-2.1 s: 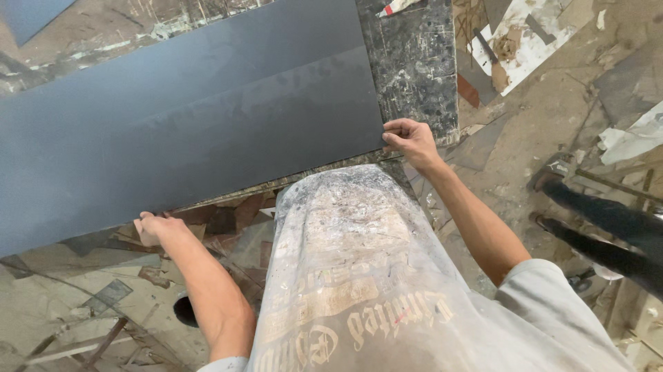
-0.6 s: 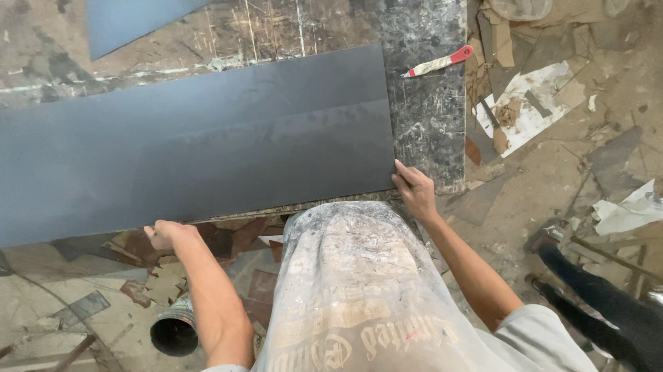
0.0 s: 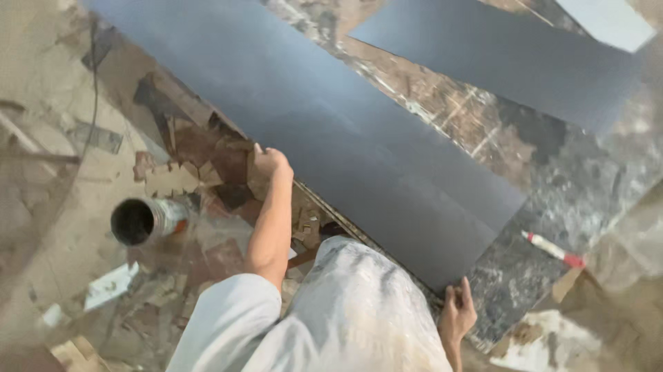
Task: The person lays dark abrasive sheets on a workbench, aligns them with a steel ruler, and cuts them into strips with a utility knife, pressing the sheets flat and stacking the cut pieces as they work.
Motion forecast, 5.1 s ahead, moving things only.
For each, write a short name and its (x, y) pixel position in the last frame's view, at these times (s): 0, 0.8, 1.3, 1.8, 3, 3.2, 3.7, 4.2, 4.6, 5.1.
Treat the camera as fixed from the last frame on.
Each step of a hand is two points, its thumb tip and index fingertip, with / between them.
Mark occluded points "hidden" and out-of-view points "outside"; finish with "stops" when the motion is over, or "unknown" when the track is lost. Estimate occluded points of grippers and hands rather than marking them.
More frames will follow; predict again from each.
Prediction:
long dark grey sheet: (300, 119) (311, 110) (313, 94) (331, 123) (340, 112) (337, 108) stops
dark grey angled template piece: (368, 181) (370, 173) (373, 157) (371, 168) stops
left hand: (263, 145)/(251, 142) (271, 142)/(258, 133) (265, 120)/(260, 111) (262, 132)/(247, 120) (260, 130)/(247, 120) (261, 129)/(245, 120) (262, 128)/(249, 119) (263, 129)/(250, 120) (262, 127)/(248, 117) (265, 130)/(252, 121)
right hand: (450, 287)/(465, 277) (465, 281)/(479, 271) (467, 258)/(481, 248) (463, 266)/(461, 260) (439, 274)/(445, 264) (439, 273)/(446, 263) (438, 273)/(470, 259) (437, 275)/(464, 256) (441, 274)/(454, 262) (443, 272)/(454, 261)

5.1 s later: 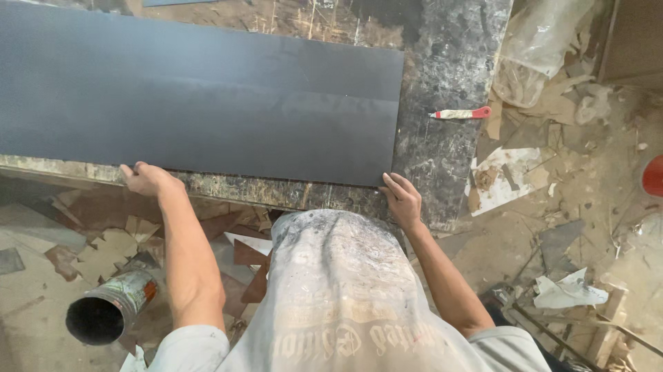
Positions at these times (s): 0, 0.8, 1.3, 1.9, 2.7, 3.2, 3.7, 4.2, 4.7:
long dark grey sheet: (184, 95) (185, 97) (136, 99) (141, 104) (197, 116) (194, 102) (140, 96) (134, 101) (158, 102)
left hand: (132, 161)/(112, 159) (134, 158)/(114, 156) (132, 155)/(113, 154) (134, 152)/(113, 152) (138, 165)/(115, 160) (136, 167)/(117, 162) (134, 154)/(113, 153) (141, 154)/(128, 150) (154, 127)/(126, 143)
right hand: (382, 186)/(385, 172) (386, 188)/(387, 171) (396, 171)/(401, 157) (396, 166)/(400, 155) (382, 187)/(381, 174) (384, 184)/(379, 173) (386, 176)/(387, 165) (388, 171)/(388, 160) (387, 169)/(386, 158)

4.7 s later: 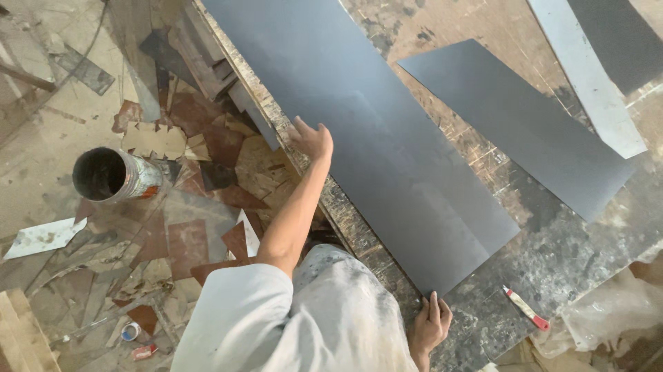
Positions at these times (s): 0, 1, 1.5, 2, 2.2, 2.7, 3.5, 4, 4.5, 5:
red and white utility knife: (526, 308) (526, 308) (526, 308) (529, 308) (526, 312) (458, 173) (400, 118) (377, 107) (367, 104) (367, 104)
left hand: (320, 120)/(295, 112) (392, 176)/(377, 123) (391, 173)/(364, 122) (383, 176)/(360, 125) (378, 179)/(356, 126) (385, 186)/(359, 131) (392, 191)/(367, 136) stops
right hand: (428, 297)/(435, 290) (415, 308)/(422, 299) (474, 308)/(480, 304) (517, 308)/(538, 306) (516, 317)/(537, 318) (456, 183)/(444, 184) (405, 139)/(412, 125) (373, 114)/(381, 123) (366, 111)/(377, 119) (366, 112)/(378, 121)

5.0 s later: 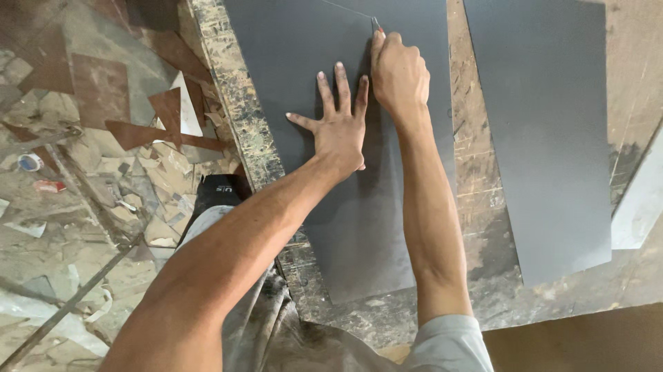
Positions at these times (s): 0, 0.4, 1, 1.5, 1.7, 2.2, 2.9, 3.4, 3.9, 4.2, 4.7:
red and white utility knife: (380, 35) (377, 33) (398, 192) (373, 38) (375, 38) (389, 153) (375, 45) (368, 40) (394, 234) (400, 229) (406, 223)
left hand: (358, 169)/(363, 78) (359, 171)/(360, 78) (356, 172)/(357, 81) (356, 173)/(355, 81) (355, 174)/(356, 82) (353, 176)/(352, 87) (354, 171)/(351, 78) (353, 173)/(353, 81) (345, 170)/(345, 84) (342, 158)/(340, 66) (345, 150)/(344, 69)
right hand: (378, 34)/(390, 52) (372, 35)/(386, 53) (393, 191)/(403, 203) (370, 42)/(382, 61) (370, 40)/(382, 61) (378, 153)/(391, 169) (370, 52)/(378, 70) (363, 46)/(376, 63) (386, 237)/(398, 251) (381, 223)/(396, 236) (385, 215)/(404, 229)

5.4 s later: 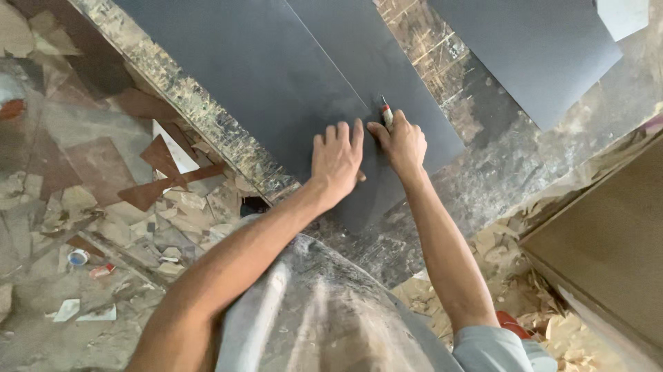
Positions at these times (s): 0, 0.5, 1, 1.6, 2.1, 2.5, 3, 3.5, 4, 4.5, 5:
long dark grey sheet: (259, 26) (259, 26) (259, 26) (259, 26) (259, 26) (259, 26) (259, 26) (259, 26) (368, 69) outside outside
red and white utility knife: (388, 118) (381, 119) (377, 118) (435, 199) (382, 121) (434, 199) (481, 111) (496, 113) stops
left hand: (357, 170)/(349, 114) (354, 180)/(341, 113) (357, 182)/(352, 114) (355, 180)/(352, 115) (357, 179)/(354, 112) (351, 177)/(353, 122) (360, 176)/(360, 105) (363, 177)/(363, 105) (357, 176)/(362, 104) (362, 179)/(362, 105) (363, 148)/(365, 106)
right hand: (369, 123)/(392, 127) (361, 113)/(378, 115) (367, 116)/(383, 121) (433, 203)/(447, 205) (377, 117)/(391, 121) (426, 192)/(443, 194) (465, 116)/(485, 102) (420, 110)/(444, 98) (414, 115)/(441, 93) (410, 123)/(440, 89) (380, 127)/(390, 109)

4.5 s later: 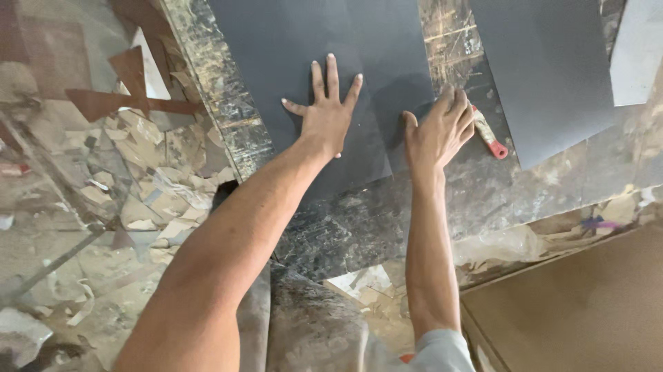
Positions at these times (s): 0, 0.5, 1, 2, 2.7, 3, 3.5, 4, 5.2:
long dark grey sheet: (352, 21) (352, 21) (352, 21) (352, 21) outside outside outside outside outside
left hand: (333, 155)/(361, 76) (346, 125)/(364, 79) (311, 21)/outside outside (286, 4)/outside outside outside outside outside
right hand: (402, 114)/(443, 87) (371, 109)/(387, 93) (378, 119)/(393, 101) outside outside outside outside outside (487, 154)/(511, 183)

